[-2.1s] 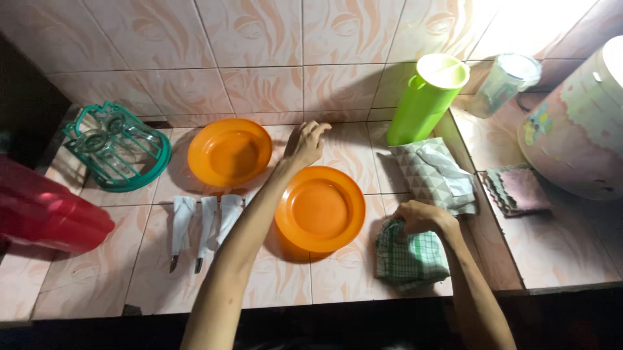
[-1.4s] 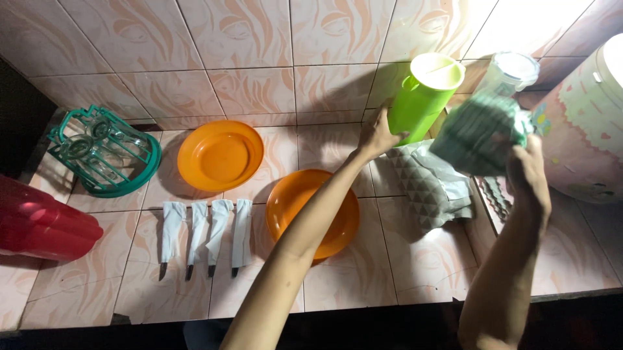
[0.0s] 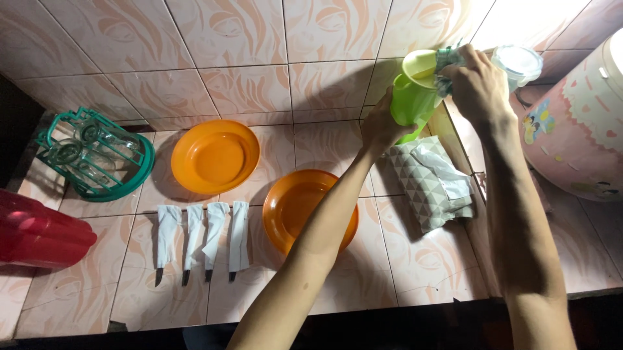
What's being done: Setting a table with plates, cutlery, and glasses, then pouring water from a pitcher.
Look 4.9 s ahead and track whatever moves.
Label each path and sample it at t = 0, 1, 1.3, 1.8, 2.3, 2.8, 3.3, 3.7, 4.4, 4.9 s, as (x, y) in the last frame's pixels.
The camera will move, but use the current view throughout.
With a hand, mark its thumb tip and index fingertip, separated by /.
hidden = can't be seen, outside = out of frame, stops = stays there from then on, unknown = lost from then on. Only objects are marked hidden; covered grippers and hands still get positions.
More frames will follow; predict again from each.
green checkered cloth: (448, 70) (439, 70) (468, 76) (430, 59) (441, 56) (417, 56) (442, 53) (437, 67) (473, 124) (426, 195)
left hand: (416, 129)/(398, 86) (413, 132)/(389, 85) (418, 128)/(398, 82) (416, 130)/(393, 84) (415, 132)/(394, 83) (415, 130)/(392, 83) (415, 130)/(393, 83) (417, 130)/(392, 82) (414, 133)/(389, 85) (395, 171)/(391, 137)
right hand: (452, 76)/(444, 75) (441, 87)/(430, 80) (485, 77)/(481, 56) (429, 84)/(419, 59) (449, 67)/(440, 65) (443, 65)/(425, 53) (451, 63)/(440, 56) (445, 84)/(437, 77) (505, 116)/(502, 94) (446, 161)/(439, 171)

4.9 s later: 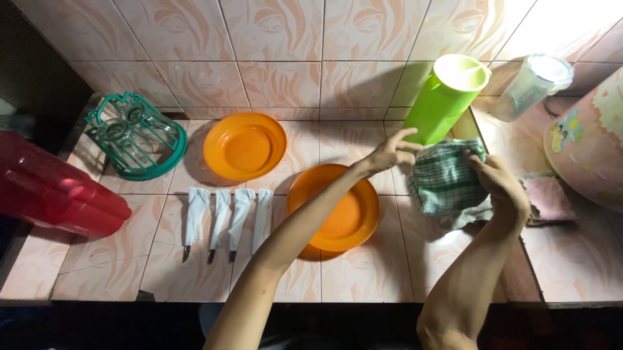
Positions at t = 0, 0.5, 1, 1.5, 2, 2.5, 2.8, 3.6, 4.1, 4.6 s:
green checkered cloth: (448, 177) (425, 199) (414, 224) (415, 254) (406, 256) stops
orange plate: (333, 207) (333, 207) (333, 207) (333, 207) (333, 207) (333, 207) (333, 204) (364, 204) (360, 198) (356, 198)
triangle-patterned tissue pack: (467, 214) (467, 214) (467, 214) (467, 214) (467, 214) (467, 214) (467, 214) (467, 214) (445, 181) (449, 183)
left hand: (417, 161)/(414, 131) (416, 193)/(418, 182) (402, 216)/(423, 196) (393, 249)/(420, 238) (404, 240)/(416, 223) (306, 161)/(299, 156) (302, 178)/(305, 167) (330, 179)/(330, 168) (324, 173)/(328, 166) (328, 180)/(329, 170)
right hand: (466, 153)/(459, 164) (444, 177)/(438, 166) (467, 183)/(455, 176) (482, 173)/(468, 170) (470, 151)/(460, 150) (381, 165)/(374, 156) (364, 180)/(354, 173) (395, 179)/(385, 170) (407, 159)/(414, 138) (430, 146)/(442, 137)

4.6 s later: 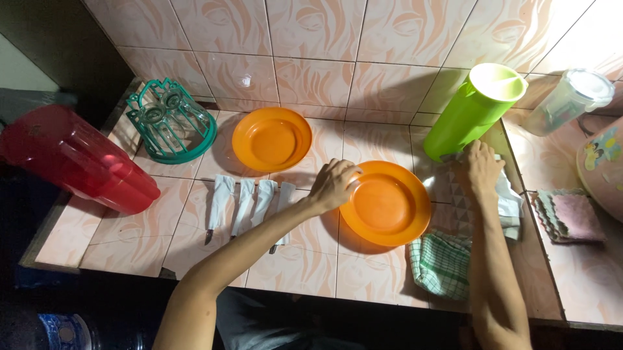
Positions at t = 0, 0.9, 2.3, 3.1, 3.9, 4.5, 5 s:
left hand: (356, 182)/(358, 172) (408, 277)/(427, 269) (438, 269)/(455, 271) (360, 241)/(369, 227) (360, 237)/(368, 232) (357, 240)/(367, 235) (310, 175)/(309, 168)
right hand: (461, 157)/(474, 149) (459, 171)/(463, 157) (465, 181)/(463, 161) (426, 170)/(426, 157) (420, 181)/(411, 170) (422, 184)/(412, 172) (406, 177)/(406, 166)

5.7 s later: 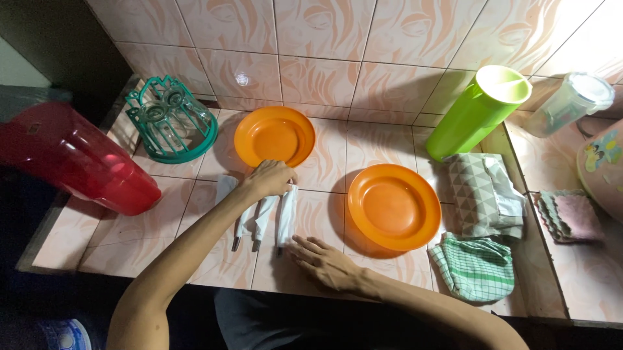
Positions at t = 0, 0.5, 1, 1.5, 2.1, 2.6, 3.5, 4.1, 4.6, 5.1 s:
napkin-wrapped utensil: (287, 217) (294, 219) (320, 223) (332, 219) (332, 218) (338, 218) stops
napkin-wrapped utensil: (264, 217) (264, 217) (264, 217) (264, 217) (264, 217) (263, 217) (280, 213) (316, 211) (318, 211) (319, 215)
left hand: (290, 189)/(294, 182) (299, 191)/(303, 182) (323, 195)/(326, 186) (333, 192)/(333, 182) (334, 187)/(332, 178) (280, 182)/(280, 175) (286, 186)/(287, 183) (317, 187)/(317, 182) (318, 185)/(319, 180) (325, 179)/(325, 176)
right hand: (308, 271)/(290, 252) (303, 276)/(286, 252) (320, 281)/(309, 256) (332, 272)/(323, 251) (335, 270)/(325, 250) (309, 271)/(299, 252) (287, 274)/(281, 251) (309, 273)/(303, 243) (309, 272)/(305, 239) (326, 255)/(322, 229)

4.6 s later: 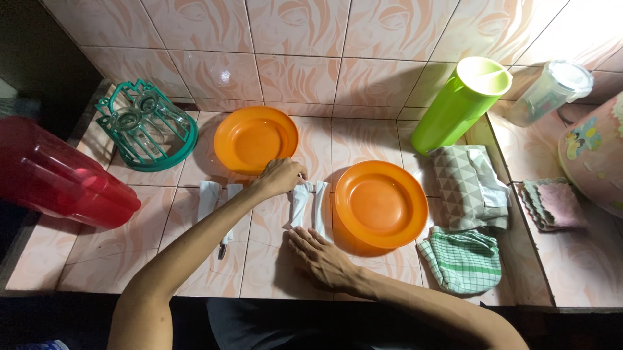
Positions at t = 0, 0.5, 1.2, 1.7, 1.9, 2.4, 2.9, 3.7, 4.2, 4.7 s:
green checkered cloth: (461, 261) (461, 261) (461, 261) (461, 261) (461, 261) (461, 261) (469, 265) (496, 235) (517, 203) (539, 182)
orange plate: (381, 204) (381, 204) (380, 205) (388, 209) stops
left hand: (303, 182)/(304, 178) (309, 176)/(309, 173) (339, 216)/(345, 186) (345, 223)/(348, 194) (351, 225)/(355, 197) (407, 271)/(419, 255) (441, 278)/(450, 276) (484, 234)/(474, 219) (488, 192)/(479, 174) (514, 194)/(522, 176)
right hand: (296, 270)/(291, 237) (313, 252)/(307, 227) (407, 182)/(410, 162) (420, 194)/(418, 177) (425, 190)/(423, 176) (466, 194)/(459, 184) (490, 229)/(478, 224) (519, 259)/(503, 236) (547, 194)/(563, 173) (560, 167)/(559, 153)

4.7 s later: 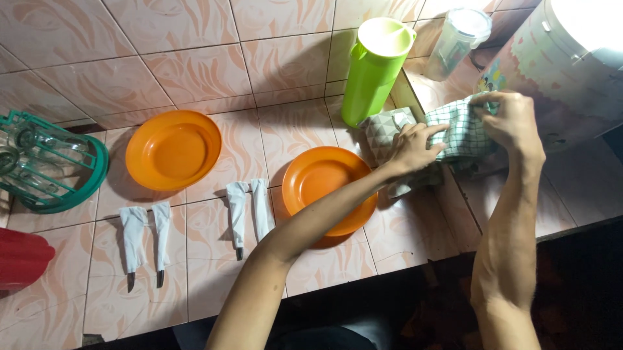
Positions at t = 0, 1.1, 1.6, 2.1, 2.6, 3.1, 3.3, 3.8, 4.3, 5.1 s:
green checkered cloth: (461, 130) (448, 137) (465, 135) stops
napkin-wrapped utensil: (262, 209) (262, 209) (262, 209) (262, 209) (262, 209) (261, 219) (264, 218) (279, 214) stops
napkin-wrapped utensil: (237, 216) (237, 216) (237, 216) (237, 216) (237, 216) (237, 216) (237, 216) (237, 216) (237, 216) (252, 216)
left hand: (444, 146)/(448, 127) (429, 153)/(426, 134) (333, 156)/(335, 138) (252, 175)/(251, 165) (294, 189)/(290, 172) (264, 184)/(264, 177) (267, 187)/(268, 180) (282, 183)/(281, 177) (255, 177)/(259, 170) (252, 187)/(259, 178)
right hand: (476, 111)/(472, 98) (463, 123)/(458, 117) (390, 124)/(385, 116) (318, 153)/(306, 144) (347, 156)/(332, 145) stops

